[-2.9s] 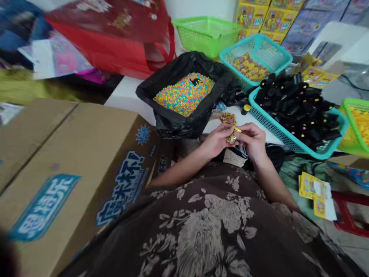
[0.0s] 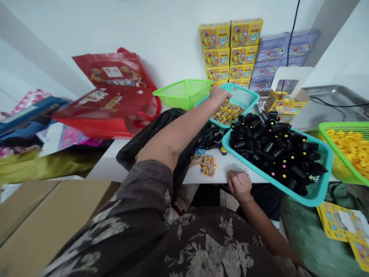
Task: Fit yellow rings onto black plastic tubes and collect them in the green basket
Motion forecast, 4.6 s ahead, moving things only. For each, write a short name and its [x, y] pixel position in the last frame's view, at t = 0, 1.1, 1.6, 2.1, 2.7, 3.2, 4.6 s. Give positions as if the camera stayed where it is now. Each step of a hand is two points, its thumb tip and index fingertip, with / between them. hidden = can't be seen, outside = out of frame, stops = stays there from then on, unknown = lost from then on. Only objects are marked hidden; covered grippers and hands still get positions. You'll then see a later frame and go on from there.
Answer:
black tube with yellow cap: [224, 151] [224, 151] [224, 151] [224, 151] [224, 151] [224, 151] [209, 190]
yellow printed label sleeve: hidden hidden hidden [210, 162] [208, 163] [210, 174] [208, 185]
right hand: [229, 176]/[226, 173] [229, 177]/[226, 173] [230, 172]/[229, 172] [212, 175]/[212, 165] [209, 171]/[211, 161] [208, 172]/[213, 174] [210, 191]/[214, 178]

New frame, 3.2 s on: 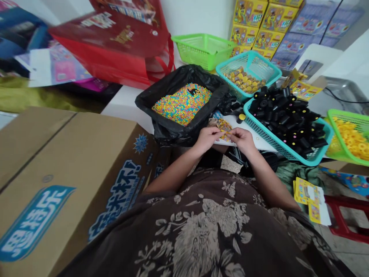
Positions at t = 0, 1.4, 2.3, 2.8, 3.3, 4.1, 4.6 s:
black tube with yellow cap: [241, 119] [236, 140] [232, 141] [234, 142] [233, 143] [234, 146] [236, 147]
yellow printed label sleeve: [226, 135] [226, 142] [225, 150] [227, 151] [228, 149] stops
left hand: [227, 133]/[221, 138] [231, 144]/[224, 143] [231, 147]/[228, 144] [233, 145]/[228, 145] [232, 142]/[229, 143] [235, 140]/[232, 142] [239, 139]/[233, 144]
right hand: [225, 133]/[227, 137] [235, 141]/[235, 135] [227, 142]/[231, 138] [228, 141]/[233, 137] [226, 142]/[230, 140] [230, 147]/[227, 137] [231, 148]/[232, 141]

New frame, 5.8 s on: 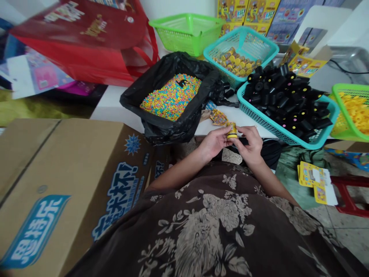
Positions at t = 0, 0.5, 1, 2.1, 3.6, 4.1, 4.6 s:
black tube with yellow cap: [232, 132] [232, 132] [232, 132] [240, 125] hidden hidden hidden
yellow printed label sleeve: [232, 129] [231, 130] [232, 130] [240, 122] hidden hidden hidden
left hand: [231, 127]/[232, 128] [231, 126]/[232, 128] [234, 127]/[233, 132] [240, 117]/[241, 123] [254, 60]/[253, 56] [261, 46]/[261, 51] [248, 83]/[238, 89]
right hand: [231, 138]/[232, 127] [233, 137]/[231, 129] [233, 138]/[230, 132] [241, 129]/[239, 122] [240, 131]/[236, 123] [239, 131]/[236, 127] [241, 129]/[238, 128]

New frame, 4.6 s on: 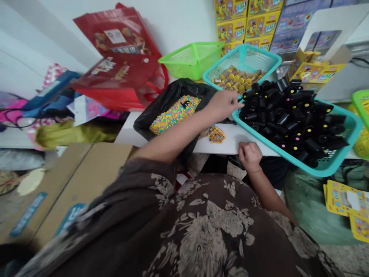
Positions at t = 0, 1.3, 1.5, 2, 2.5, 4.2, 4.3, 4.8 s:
black plastic tube: hidden hidden hidden [225, 100] [188, 121] [234, 154] [236, 156] [236, 161]
yellow ring cap: hidden hidden hidden hidden hidden hidden outside [241, 163]
left hand: [242, 102]/[231, 110] [214, 133]/[215, 136] [213, 137]/[212, 140] [212, 135]/[212, 138] [212, 136]/[214, 135] [240, 159]/[237, 149] [241, 160]/[240, 152] [239, 164]/[242, 159]
right hand: [241, 146]/[237, 145] [244, 140]/[240, 140] [255, 118]/[250, 116] [222, 107]/[220, 98] [190, 122]/[186, 121] outside outside [237, 158]/[243, 158]

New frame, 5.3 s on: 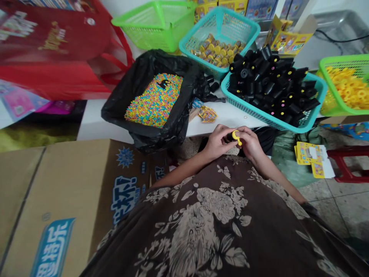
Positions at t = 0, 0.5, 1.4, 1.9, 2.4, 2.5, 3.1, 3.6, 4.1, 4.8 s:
yellow ring cap: [236, 137] [237, 135] [235, 133] [234, 132] [233, 133] [234, 132] [232, 133] [233, 135] [234, 130] [234, 132]
left hand: [237, 143]/[236, 132] [238, 131]/[234, 137] [239, 138]/[233, 136] [239, 136]/[230, 136] [239, 137]/[228, 138] [239, 138]/[228, 138] [237, 138]/[228, 138] [236, 129]/[227, 137] [231, 126]/[224, 133] [236, 129]/[228, 134]
right hand: [235, 134]/[237, 134] [236, 127]/[235, 133] [234, 127]/[229, 130] [233, 124]/[232, 129] [232, 126]/[234, 131] [232, 127]/[235, 131] [228, 129]/[228, 133] [230, 130]/[230, 129] [228, 129]/[230, 128] [232, 130]/[232, 129]

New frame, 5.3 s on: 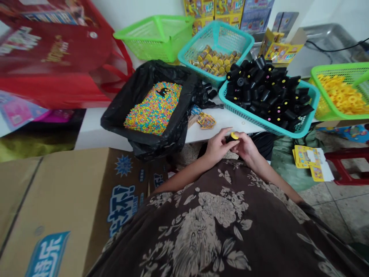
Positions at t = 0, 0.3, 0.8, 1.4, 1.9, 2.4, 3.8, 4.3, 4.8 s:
black plastic tube: [231, 139] [229, 139] [230, 142] [224, 122] [230, 120] [231, 119] hidden hidden hidden
yellow ring cap: [234, 136] [232, 136] [226, 135] [227, 120] [231, 116] [231, 116] hidden hidden hidden
black plastic tube: hidden hidden hidden hidden hidden [276, 115] [167, 117] [148, 116] [234, 121]
left hand: [237, 142]/[233, 135] [235, 143]/[232, 134] [233, 138]/[228, 137] [230, 126]/[225, 119] [234, 123]/[230, 116] [235, 123]/[232, 116] unknown
right hand: [233, 135]/[234, 138] [232, 132]/[231, 137] [223, 145]/[222, 134] [270, 114]/[266, 112] [271, 114]/[271, 113] [271, 113]/[274, 114] [172, 118]/[168, 118] [148, 128]/[152, 113] [228, 128]/[235, 123]

